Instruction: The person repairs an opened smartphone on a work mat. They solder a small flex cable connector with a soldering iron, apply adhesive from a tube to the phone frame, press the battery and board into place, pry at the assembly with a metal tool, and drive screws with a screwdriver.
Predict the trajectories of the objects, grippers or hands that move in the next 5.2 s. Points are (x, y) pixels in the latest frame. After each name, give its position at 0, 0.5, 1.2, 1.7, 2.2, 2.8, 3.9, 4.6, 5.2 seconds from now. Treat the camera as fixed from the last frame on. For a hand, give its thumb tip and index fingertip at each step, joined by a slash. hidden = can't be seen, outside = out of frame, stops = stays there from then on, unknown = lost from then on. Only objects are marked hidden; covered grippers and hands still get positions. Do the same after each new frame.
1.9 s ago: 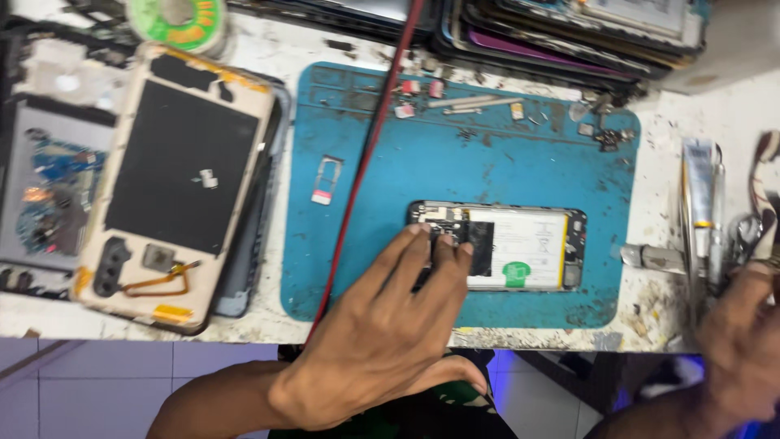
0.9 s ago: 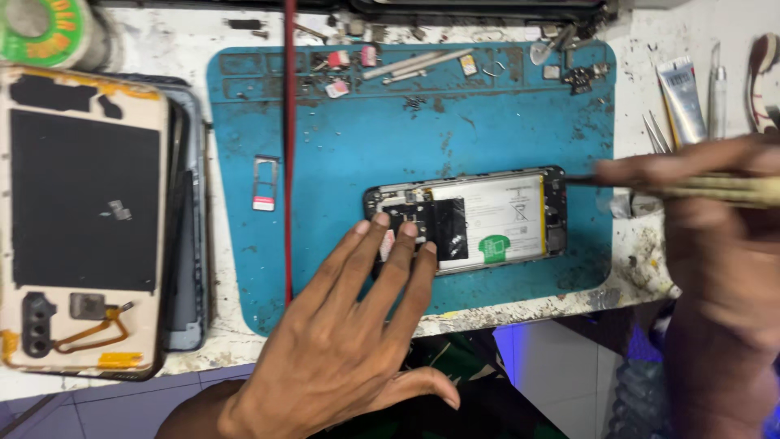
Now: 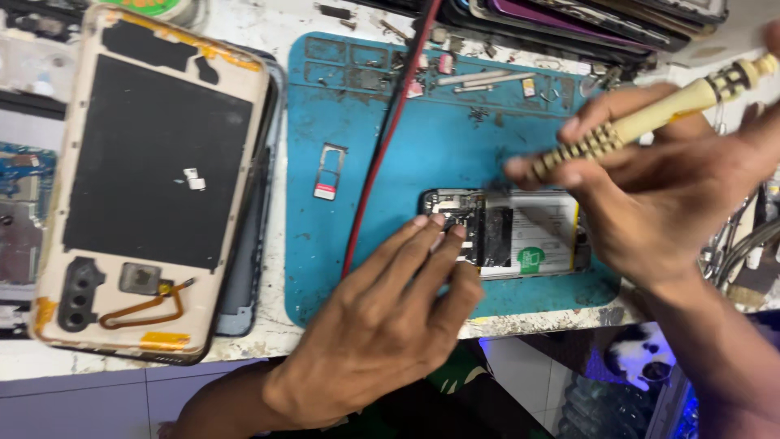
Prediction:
cream-handled screwdriver: (640, 123) (585, 214) (587, 217) (608, 234) (624, 236) (592, 240) (518, 242) (544, 247) (551, 212)
left hand: (467, 290)/(451, 268) (463, 292)/(446, 247) (446, 277)/(443, 256) (447, 278)/(443, 256) (470, 312)/(452, 253) (473, 342)/(442, 267) (481, 380)/(445, 259) (476, 369)/(444, 256) (478, 361)/(444, 256)
right hand: (567, 145)/(732, 45) (530, 242)/(644, 176) (527, 241)/(665, 159) (528, 269)/(641, 195) (551, 261)/(585, 213) (527, 267)/(551, 225) (522, 277)/(547, 220) (504, 276)/(565, 224) (523, 242)/(612, 199)

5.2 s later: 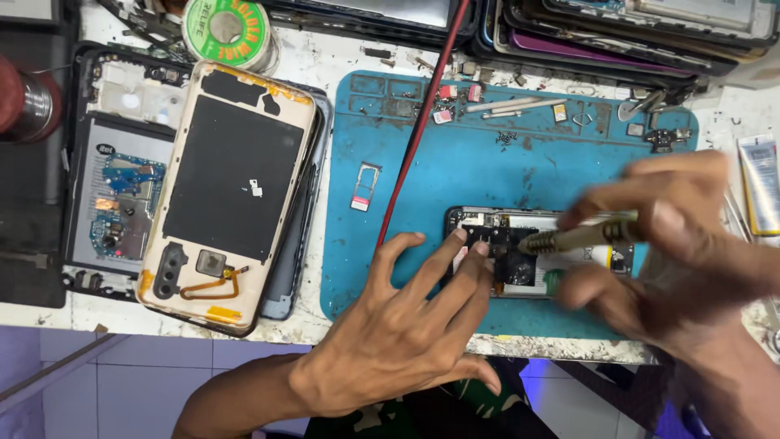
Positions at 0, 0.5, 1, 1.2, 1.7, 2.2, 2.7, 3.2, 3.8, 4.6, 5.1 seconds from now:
cream-handled screwdriver: (575, 237) (572, 258) (581, 213) (566, 150) (688, 207) (628, 299) (634, 323) (642, 330) (644, 345) (635, 338) (724, 300)
left hand: (502, 384)/(473, 275) (498, 389)/(474, 277) (496, 397)/(468, 281) (503, 402)/(470, 278) (477, 294)/(470, 270) (467, 302)/(464, 271) (466, 307)/(462, 277) (471, 310)/(464, 284) (469, 312)/(463, 282) (468, 308)/(462, 279) (507, 414)/(471, 289)
right hand: (552, 266)/(630, 226) (523, 292)/(627, 235) (531, 237)/(635, 145) (543, 167)/(653, 109) (633, 211)/outside (588, 300)/(688, 279) (580, 331)/(576, 290) (585, 338)/(574, 291) (591, 351)/(575, 304) (600, 356)/(598, 321) (653, 284)/(661, 251)

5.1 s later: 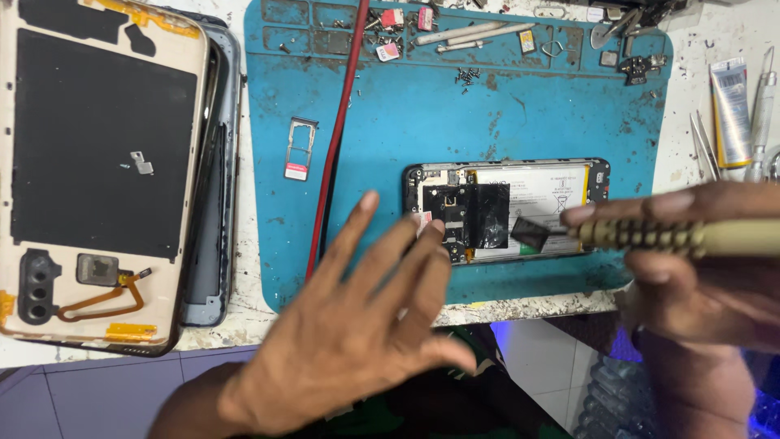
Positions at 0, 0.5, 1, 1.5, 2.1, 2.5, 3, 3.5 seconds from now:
cream-handled screwdriver: (701, 238) (572, 209) (583, 219) (499, 221) (509, 210) (486, 202) (508, 188) (485, 149)
left hand: (481, 379)/(435, 253) (489, 414)/(436, 299) (487, 410)/(431, 313) (525, 414)/(450, 292) (548, 395)/(471, 286) (551, 381)/(462, 282) (535, 383)/(466, 268) (491, 405)/(449, 276)
right hand: (627, 228)/(634, 192) (501, 242)/(496, 197) (546, 273)/(519, 231) (432, 255)/(439, 194) (473, 238)/(510, 176) (463, 235)/(564, 165) (489, 205)/(597, 151) (459, 190)/(538, 86)

